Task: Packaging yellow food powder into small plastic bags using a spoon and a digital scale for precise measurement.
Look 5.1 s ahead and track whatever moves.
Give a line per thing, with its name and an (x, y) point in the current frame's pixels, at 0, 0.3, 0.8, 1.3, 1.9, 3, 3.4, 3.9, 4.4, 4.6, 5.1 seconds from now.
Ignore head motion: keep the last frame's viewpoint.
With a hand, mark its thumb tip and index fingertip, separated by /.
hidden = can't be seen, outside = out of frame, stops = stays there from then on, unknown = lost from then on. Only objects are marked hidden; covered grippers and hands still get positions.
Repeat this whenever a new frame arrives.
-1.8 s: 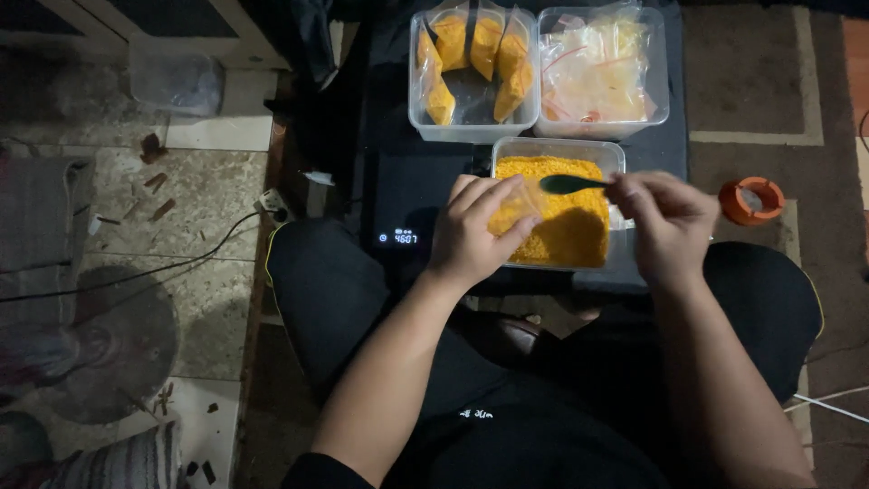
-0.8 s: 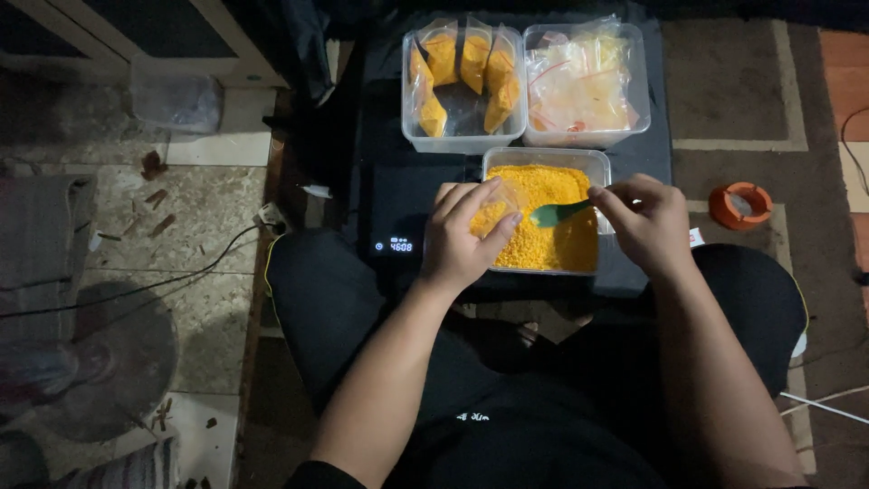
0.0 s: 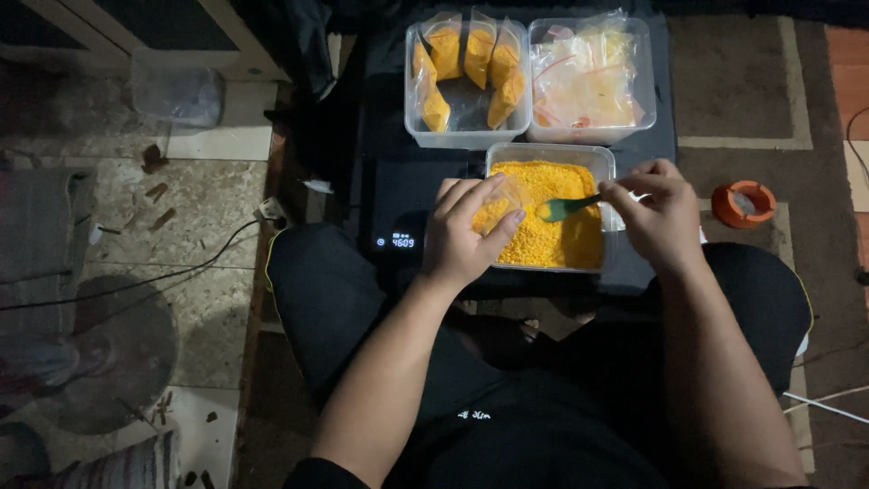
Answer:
small green plastic spoon: (576, 205) (572, 205) (583, 192) (573, 199) (609, 218) (555, 219) (574, 200) (615, 172) (587, 192) (564, 208) (562, 169)
right hand: (601, 185)/(610, 193) (596, 188)/(605, 195) (612, 176)/(618, 184) (589, 198)/(594, 195) (646, 215)/(637, 204) (578, 211)/(584, 208) (592, 196)/(600, 197) (650, 165)/(658, 181) (612, 190)/(622, 189) (578, 201)/(588, 207) (585, 181)/(586, 174)

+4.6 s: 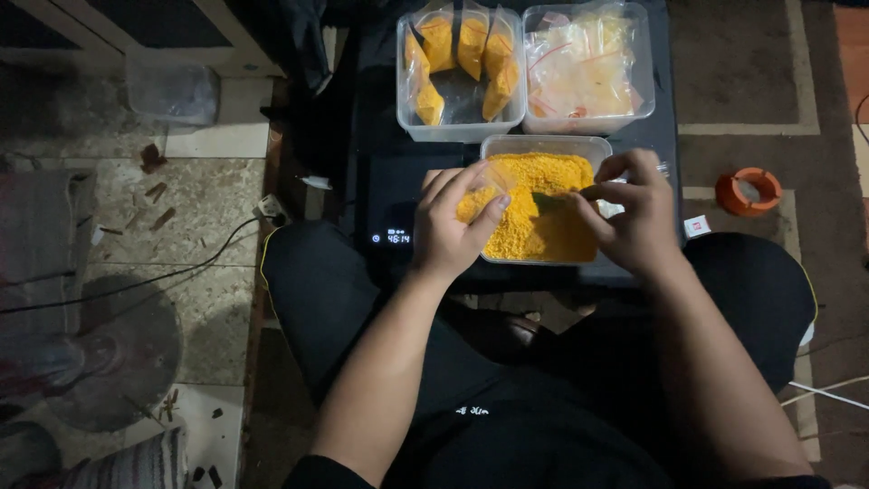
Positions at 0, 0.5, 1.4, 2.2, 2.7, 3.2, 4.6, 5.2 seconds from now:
small green plastic spoon: (561, 200) (558, 160) (593, 159) (568, 197) (571, 175) (571, 191) stops
right hand: (574, 193)/(585, 198) (581, 172)/(582, 164) (617, 161)/(620, 166) (584, 183)/(591, 189) (595, 176)/(600, 176) (591, 179)/(597, 185) (586, 190)/(594, 191) (593, 187)/(600, 189)

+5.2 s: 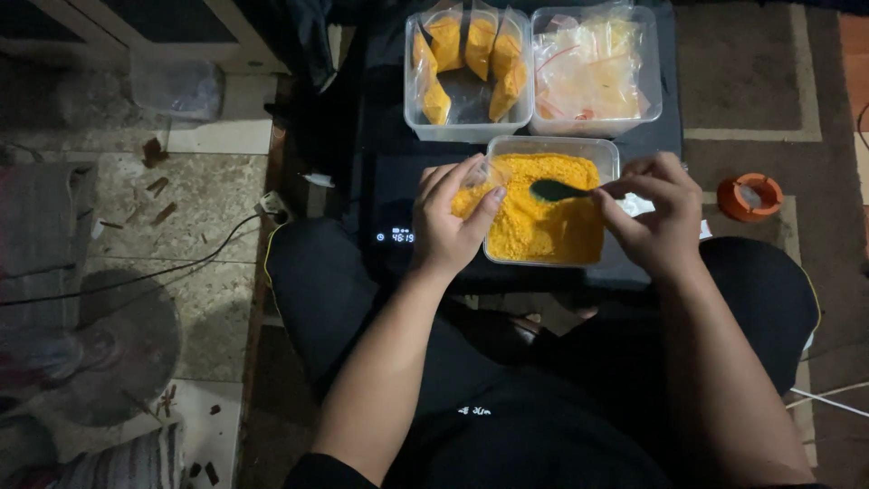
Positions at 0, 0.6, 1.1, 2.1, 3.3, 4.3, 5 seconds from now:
small green plastic spoon: (570, 192) (579, 183) (579, 189) (603, 206) (562, 202) (578, 192) (560, 211)
right hand: (597, 189)/(604, 191) (605, 185)/(613, 182) (584, 196)/(584, 190) (621, 191)/(621, 190) (564, 206)/(562, 198) (593, 189)/(591, 179) (567, 210)/(567, 209)

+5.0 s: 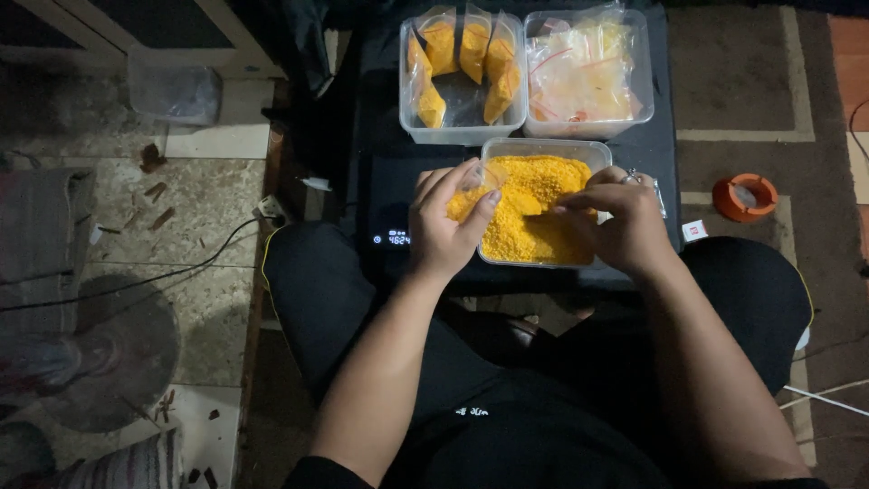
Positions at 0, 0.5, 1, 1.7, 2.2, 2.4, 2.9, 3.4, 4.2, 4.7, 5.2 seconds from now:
small green plastic spoon: (554, 212) (549, 212) (556, 194) (559, 199) (549, 205) (533, 215) (539, 204) (546, 202) (550, 198) (536, 193) (527, 197)
small clear zip bag of yellow powder: (471, 193) (470, 193) (469, 192) (469, 192) (449, 182) stops
left hand: (499, 194)/(477, 162) (497, 194)/(476, 162) (496, 194)/(476, 162) (498, 195)/(477, 163) (475, 182)/(452, 156) stops
right hand: (561, 210)/(560, 210) (564, 208)/(565, 207) (581, 188)/(579, 197) (581, 196)/(583, 199) (565, 211)/(562, 212) (550, 226)/(547, 222) (549, 214)/(547, 204) (558, 217)/(553, 200) (556, 203)/(556, 192) (541, 200)/(539, 191) (534, 200)/(528, 195)

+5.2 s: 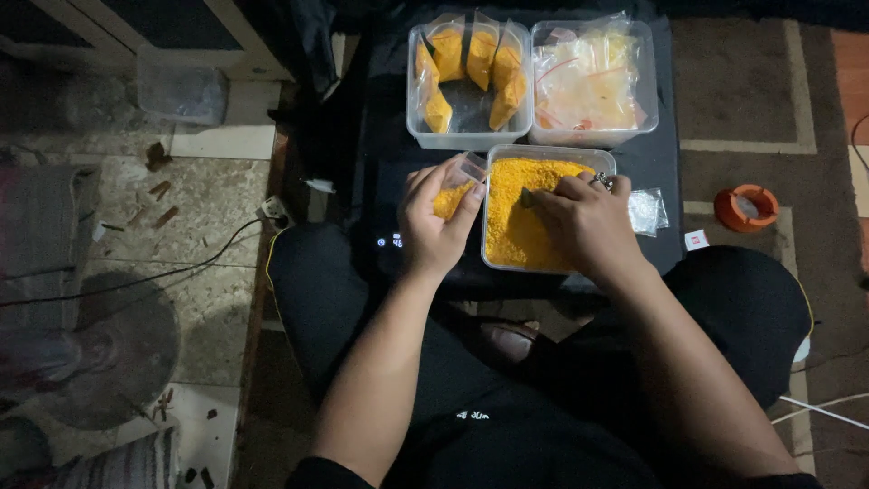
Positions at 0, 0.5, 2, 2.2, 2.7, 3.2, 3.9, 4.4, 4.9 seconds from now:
small green plastic spoon: (535, 201) (556, 197) (558, 209) (549, 212) (566, 209) (581, 196) (555, 190) (568, 212) (572, 212)
right hand: (541, 204)/(536, 199) (563, 204)/(563, 193) (574, 216)/(563, 201) (568, 218)/(556, 210) (582, 212)/(575, 211) (595, 209)/(584, 200) (572, 196)/(554, 191) (580, 216)/(574, 207) (575, 210)/(577, 207)

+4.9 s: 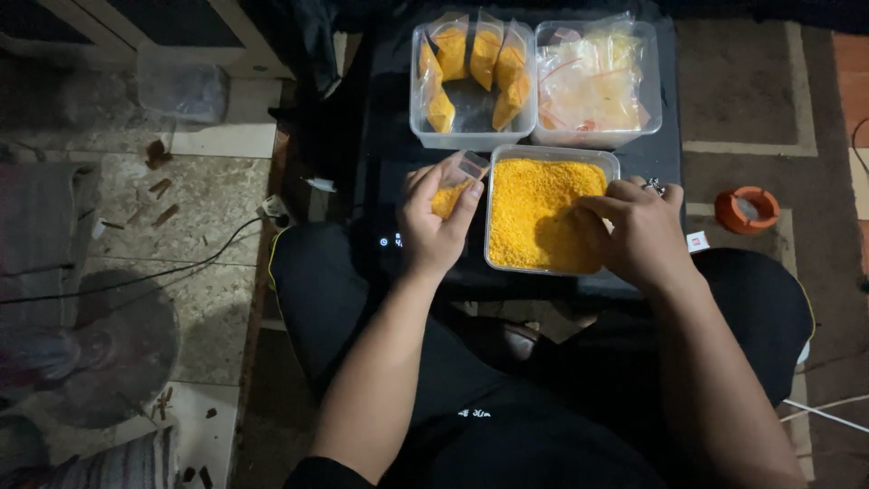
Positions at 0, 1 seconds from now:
small clear zip bag of yellow powder: (455, 187) (395, 184)
left hand: (481, 185)/(459, 161) (380, 184)/(406, 149)

